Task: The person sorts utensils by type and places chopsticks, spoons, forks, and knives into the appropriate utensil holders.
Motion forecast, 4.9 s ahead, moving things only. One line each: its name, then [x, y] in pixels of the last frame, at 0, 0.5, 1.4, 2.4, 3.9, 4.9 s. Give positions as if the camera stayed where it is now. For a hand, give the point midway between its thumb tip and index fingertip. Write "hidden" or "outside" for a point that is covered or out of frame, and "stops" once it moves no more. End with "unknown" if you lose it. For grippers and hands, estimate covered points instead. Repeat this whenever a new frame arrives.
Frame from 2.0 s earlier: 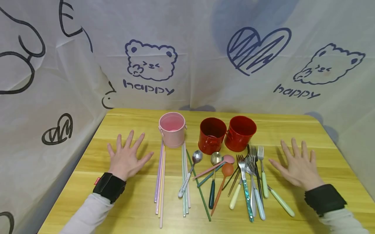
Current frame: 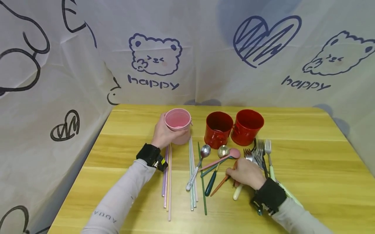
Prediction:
orange spoon: [226, 178] [235, 169] [199, 107] [174, 119] stops
pink spoon: [221, 161] [221, 161] [221, 161] [221, 161] [220, 165] [230, 141]
right hand: [228, 173] [231, 164] [194, 104] [197, 131] [217, 157] [225, 142]

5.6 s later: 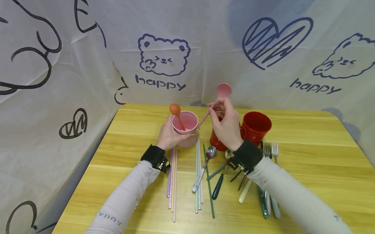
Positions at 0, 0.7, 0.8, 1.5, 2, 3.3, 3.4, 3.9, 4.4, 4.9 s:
pink spoon: [212, 109] [186, 117] stops
gold spoon with dark green handle: [223, 174] [223, 174] [223, 174] [223, 174] [223, 173] [226, 175] [226, 173] [232, 160] [231, 149] [218, 126]
right hand: [208, 108] [198, 122] [201, 124] [222, 152] [220, 165] [220, 169] [221, 167] [224, 158] [226, 146] [217, 122]

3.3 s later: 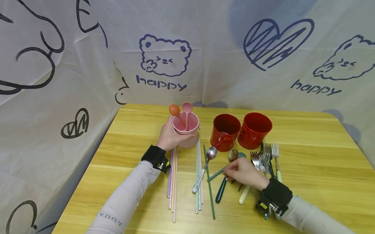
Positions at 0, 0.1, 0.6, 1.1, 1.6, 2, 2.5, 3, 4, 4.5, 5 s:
gold spoon with dark green handle: [227, 175] [227, 174] [232, 161] [231, 150] [219, 126] [207, 105] [194, 112] [180, 117] stops
right hand: [221, 169] [222, 167] [225, 159] [227, 147] [217, 122] [205, 103] [193, 110] [201, 123] [208, 159] [204, 163] [202, 164]

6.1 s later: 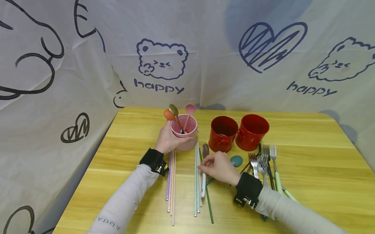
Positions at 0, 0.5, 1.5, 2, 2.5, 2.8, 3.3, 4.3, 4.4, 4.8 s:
silver spoon with white handle: [204, 170] [205, 158] [199, 118] [195, 107] [181, 120] stops
right hand: [198, 165] [201, 151] [199, 113] [195, 104] [193, 119] [196, 130] [205, 152] [220, 165] [221, 165] [223, 168]

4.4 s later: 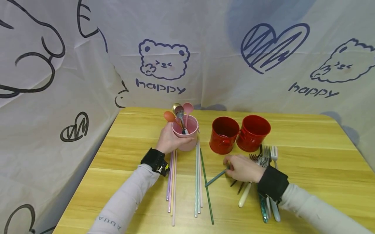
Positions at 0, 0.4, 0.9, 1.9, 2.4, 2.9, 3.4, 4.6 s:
teal spoon: [224, 171] [225, 171] [226, 171] [219, 176] [214, 169] [211, 154] [206, 133] [186, 120]
right hand: [222, 166] [224, 168] [225, 168] [215, 168] [209, 161] [204, 148] [202, 132] [199, 123]

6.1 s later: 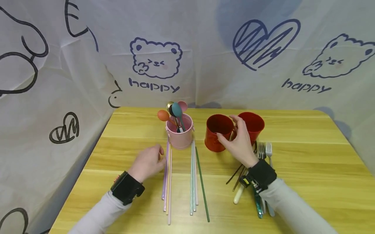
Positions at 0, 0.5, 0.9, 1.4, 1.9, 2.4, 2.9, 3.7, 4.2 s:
purple chopstick: [165, 170] [165, 170] [165, 169] [162, 169] [161, 161] [151, 144] [155, 124] [189, 99] [207, 123]
left hand: [164, 154] [165, 165] [166, 166] [165, 165] [162, 158] [153, 143] [158, 127] [193, 106] [204, 120]

